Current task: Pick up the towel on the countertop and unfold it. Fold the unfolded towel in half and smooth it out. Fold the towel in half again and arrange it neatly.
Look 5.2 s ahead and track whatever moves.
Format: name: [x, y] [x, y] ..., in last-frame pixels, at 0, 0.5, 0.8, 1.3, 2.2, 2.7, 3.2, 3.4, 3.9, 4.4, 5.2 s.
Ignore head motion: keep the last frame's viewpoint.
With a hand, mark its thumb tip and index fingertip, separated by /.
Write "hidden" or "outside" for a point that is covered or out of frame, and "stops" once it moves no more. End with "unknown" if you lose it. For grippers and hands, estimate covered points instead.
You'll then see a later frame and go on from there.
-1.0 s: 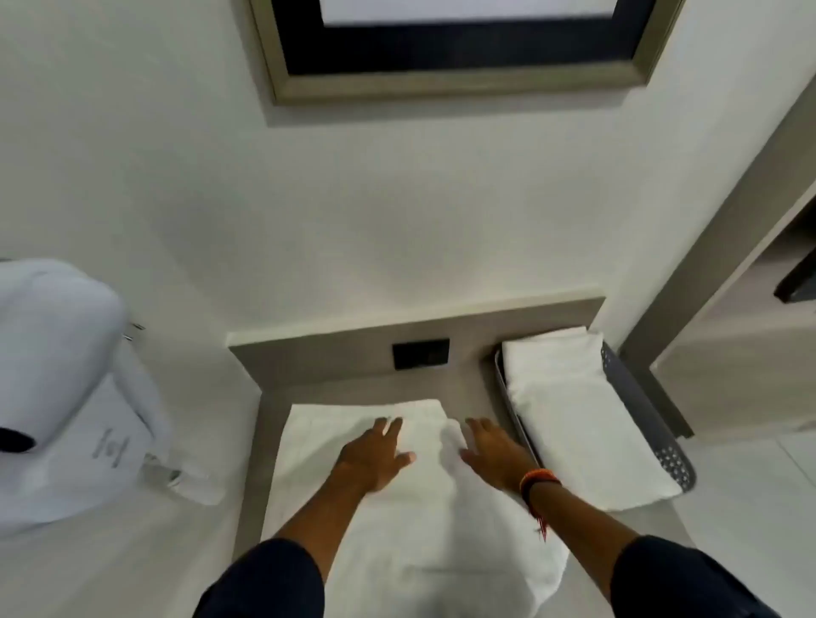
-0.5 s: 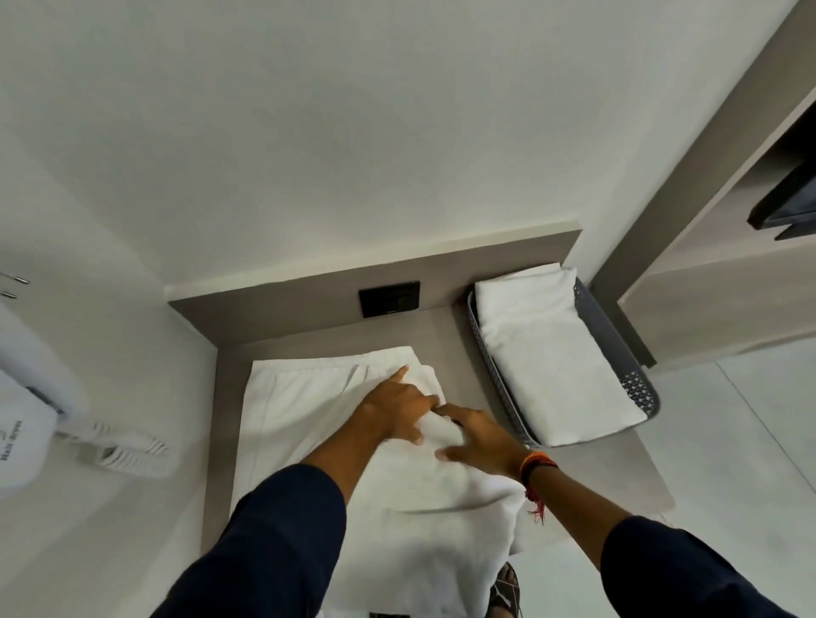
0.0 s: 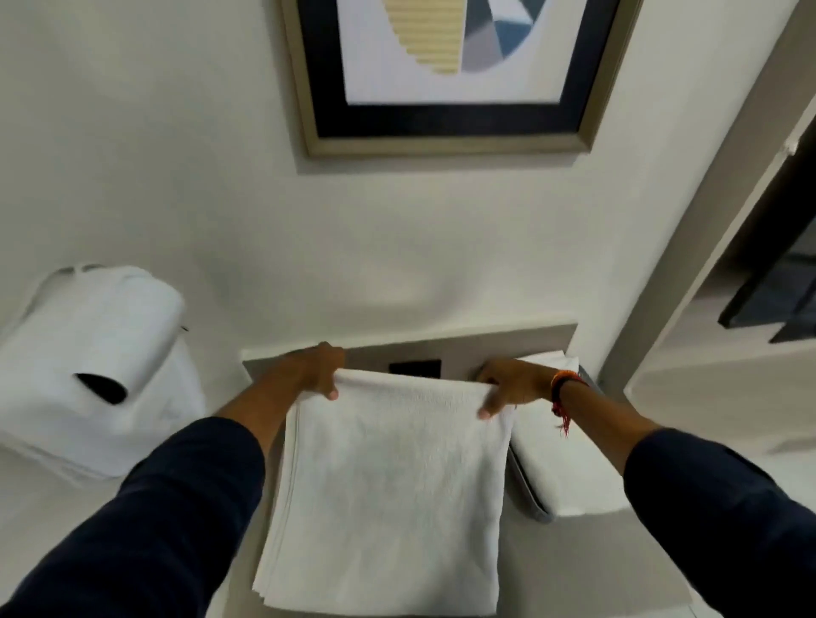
white bath towel: [389, 491] [364, 279] [358, 227] [369, 282] [425, 569] [415, 514] [412, 500] [412, 500] [413, 494] [425, 556] [417, 552]
left hand: [332, 400]/[335, 370] [199, 81]/[183, 57] outside [207, 76]/[200, 70] [310, 560]/[330, 558] [349, 436]/[339, 420] [423, 526]/[401, 484] [423, 526]/[401, 483] [382, 583]/[377, 563] [382, 529]/[367, 528] [417, 542]/[409, 503]
right hand: [487, 422]/[498, 410] [484, 58]/[494, 41] outside [470, 41]/[476, 28] [534, 513]/[529, 501] [477, 420]/[486, 398] [442, 531]/[448, 485] [438, 532]/[447, 480] [502, 567]/[477, 528] [520, 526]/[502, 527] [431, 539]/[428, 493]

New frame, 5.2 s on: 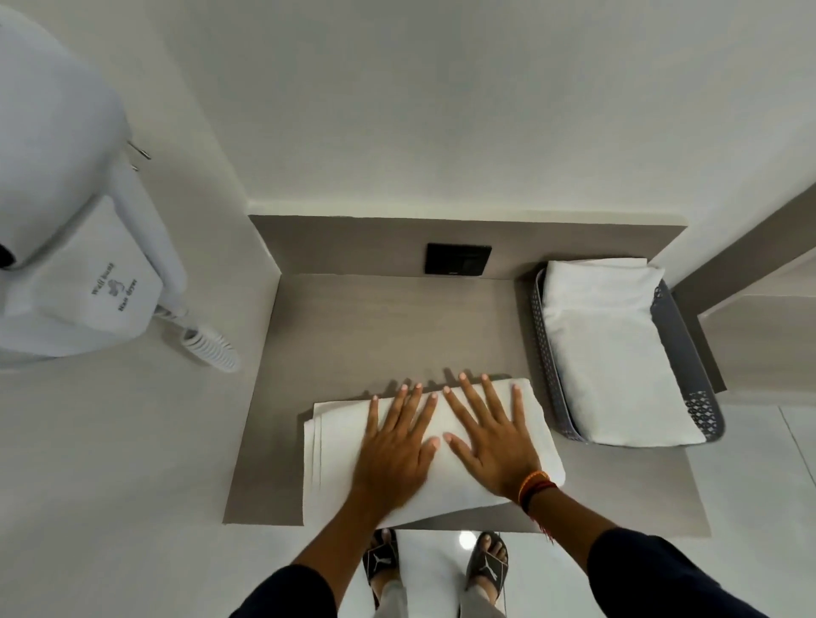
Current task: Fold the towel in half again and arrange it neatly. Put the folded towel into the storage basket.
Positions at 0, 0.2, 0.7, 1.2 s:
white bath towel: [433, 452] [430, 443] [455, 456] [606, 426]
left hand: [433, 438]/[429, 397] [434, 429]/[425, 390] [451, 431]/[420, 382] [582, 397]/[539, 334]
right hand: [449, 436]/[452, 390] [441, 425]/[438, 377] [457, 448]/[497, 392] [594, 394]/[622, 327]

